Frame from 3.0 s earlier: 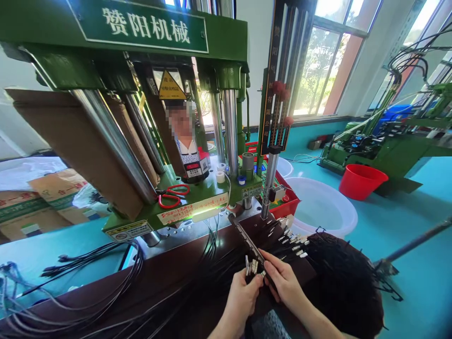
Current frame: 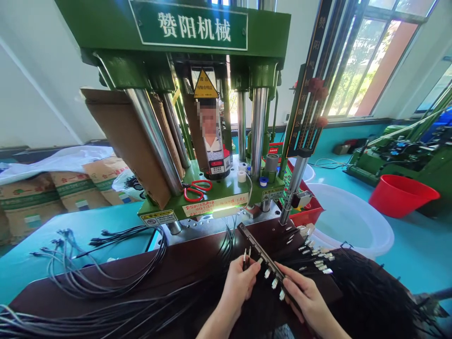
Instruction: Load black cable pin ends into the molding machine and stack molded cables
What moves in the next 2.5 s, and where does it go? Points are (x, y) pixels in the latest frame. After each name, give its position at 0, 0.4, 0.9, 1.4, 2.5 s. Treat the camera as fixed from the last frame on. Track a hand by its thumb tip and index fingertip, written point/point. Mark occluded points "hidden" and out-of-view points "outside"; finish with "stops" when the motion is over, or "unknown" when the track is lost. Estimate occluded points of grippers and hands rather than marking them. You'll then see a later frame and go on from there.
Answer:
long metal connector holder bar: (266, 261) (267, 258) (268, 259) (266, 259) (259, 268)
black cables with bare metal plugs: (249, 264) (252, 261) (253, 263) (258, 271) (254, 282)
left hand: (262, 258)/(254, 268) (259, 252)/(254, 262) (258, 253)/(251, 268) (244, 247)/(244, 260) (245, 252)/(243, 266)
right hand: (283, 277)/(273, 264) (283, 276)/(274, 263) (284, 275)/(274, 264) (284, 277)/(274, 266) (283, 291)/(272, 274)

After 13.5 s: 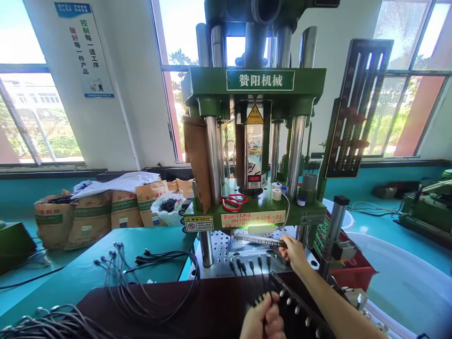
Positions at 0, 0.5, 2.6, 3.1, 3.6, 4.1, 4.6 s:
long metal connector holder bar: (260, 240) (280, 266) hidden hidden hidden (277, 277) (277, 277)
black cables with bare metal plugs: (291, 313) (291, 313) (258, 253) stops
black cables with molded plugs: (260, 294) (252, 266) (247, 261) (249, 262) (250, 263) (251, 266) (251, 267)
left hand: (272, 293)/(276, 301) (257, 258)/(256, 251) (258, 250)/(253, 252) (261, 254)/(261, 256) (260, 251)/(256, 251) (261, 258)/(260, 262) (261, 261)/(262, 263)
right hand: (283, 236)/(281, 240) (294, 266)/(295, 268) (251, 239)/(251, 254) (252, 241)/(255, 249) unknown

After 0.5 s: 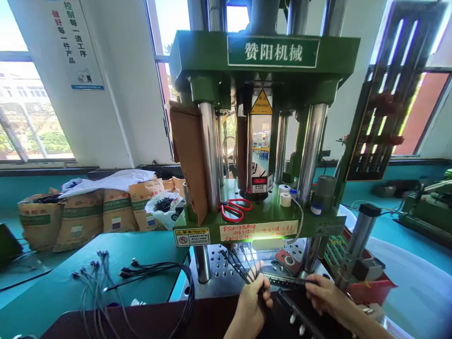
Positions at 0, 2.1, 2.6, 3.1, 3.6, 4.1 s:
long metal connector holder bar: (286, 280) hidden hidden hidden (287, 301) (287, 301)
black cables with bare metal plugs: (292, 322) (261, 264) (258, 263) stops
left hand: (261, 273)/(260, 264) (263, 265)/(256, 264) (267, 270)/(266, 272) (266, 267)/(259, 263) (266, 274)/(265, 277) (266, 278)/(267, 279)
right hand: (304, 281)/(304, 282) (254, 251)/(254, 268) (255, 253)/(259, 263) unknown

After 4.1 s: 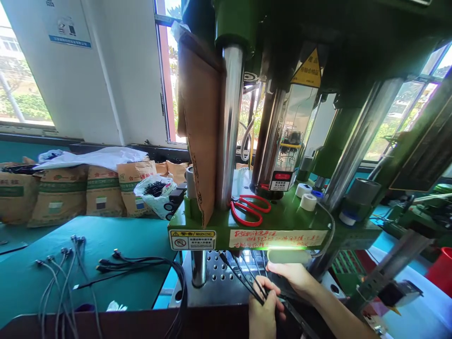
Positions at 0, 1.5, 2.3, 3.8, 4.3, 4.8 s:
left hand: (274, 289)/(275, 290) (274, 279)/(275, 282) (275, 288)/(270, 286) (275, 280)/(276, 290) (273, 283)/(274, 291) (274, 285)/(273, 286)
right hand: (268, 264)/(269, 273) (270, 265)/(275, 274) (264, 271)/(272, 284) (272, 261)/(274, 277) (271, 265)/(270, 272) (267, 263)/(279, 278)

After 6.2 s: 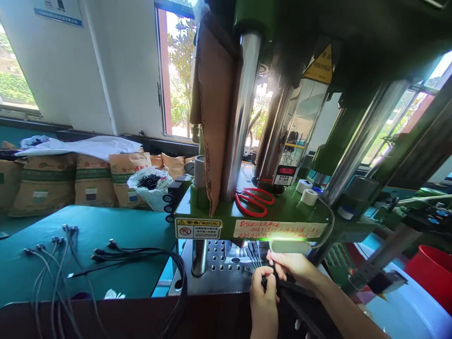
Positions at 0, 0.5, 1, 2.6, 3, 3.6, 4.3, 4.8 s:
black cables with molded plugs: (265, 282) (264, 281) (263, 281) (263, 282) (261, 275) (79, 325) (135, 285) (137, 271)
left hand: (272, 274)/(274, 274) (267, 277)/(273, 275) (267, 277)/(272, 275) (271, 279)/(272, 277) (279, 279)/(269, 278) (73, 300)/(33, 309) outside/(148, 318) outside
right hand: (269, 251)/(268, 262) (264, 251)/(263, 260) (264, 252)/(271, 266) (263, 253)/(267, 257) (258, 263)/(262, 266) unknown

